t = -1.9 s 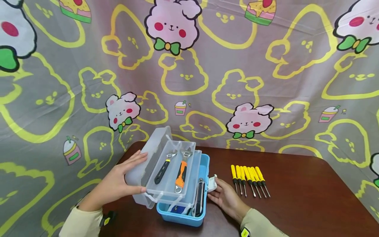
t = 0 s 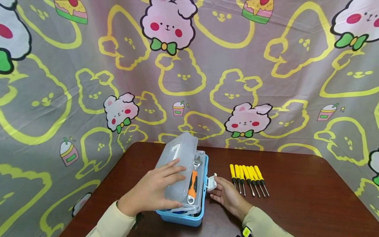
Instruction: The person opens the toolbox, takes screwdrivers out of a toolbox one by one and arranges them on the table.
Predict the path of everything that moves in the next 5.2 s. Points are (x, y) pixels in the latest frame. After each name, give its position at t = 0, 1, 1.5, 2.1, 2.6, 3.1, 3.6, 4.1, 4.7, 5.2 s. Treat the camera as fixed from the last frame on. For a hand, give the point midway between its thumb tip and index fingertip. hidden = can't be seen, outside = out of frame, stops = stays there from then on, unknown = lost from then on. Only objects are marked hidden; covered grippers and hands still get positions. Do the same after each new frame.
left hand: (184, 193) (191, 199) (195, 205) (199, 212) (201, 214) (201, 215) (201, 214) (200, 214) (196, 206) (170, 191)
right hand: (212, 179) (212, 177) (210, 176) (208, 174) (207, 173) (207, 177) (205, 178) (204, 180) (207, 168) (206, 145)

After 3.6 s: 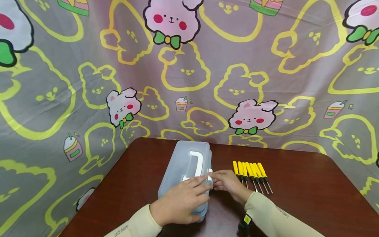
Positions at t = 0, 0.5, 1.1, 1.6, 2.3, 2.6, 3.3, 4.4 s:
left hand: (204, 211) (204, 212) (200, 204) (174, 188) (172, 185) (170, 183) (163, 183) (160, 185)
right hand: (209, 175) (208, 177) (211, 165) (209, 142) (205, 146) (208, 148) (210, 145) (213, 147)

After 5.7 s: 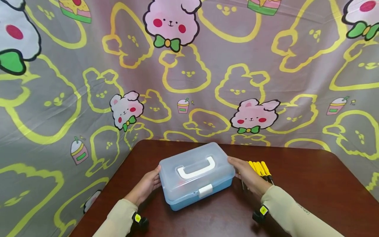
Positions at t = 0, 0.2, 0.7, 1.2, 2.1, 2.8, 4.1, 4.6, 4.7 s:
blue toolbox with clear lid: (197, 176) (197, 174) (196, 172) (196, 172) (194, 171) (194, 170) (195, 164) (195, 158) (195, 157)
left hand: (162, 167) (163, 164) (165, 158) (162, 169) (165, 162) (161, 172) (164, 163) (165, 159) (166, 158)
right hand: (227, 158) (228, 160) (228, 165) (224, 153) (226, 157) (228, 172) (224, 169) (222, 163) (222, 162)

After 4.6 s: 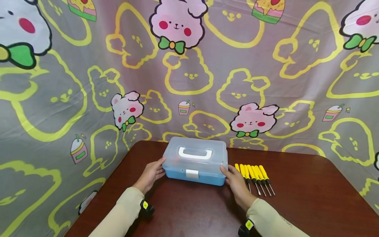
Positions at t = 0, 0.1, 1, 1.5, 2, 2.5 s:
blue toolbox with clear lid: (195, 160) (195, 159) (196, 152) (196, 149) stops
left hand: (165, 160) (165, 159) (167, 150) (168, 149) (169, 146) (170, 146)
right hand: (223, 165) (222, 164) (221, 155) (221, 152) stops

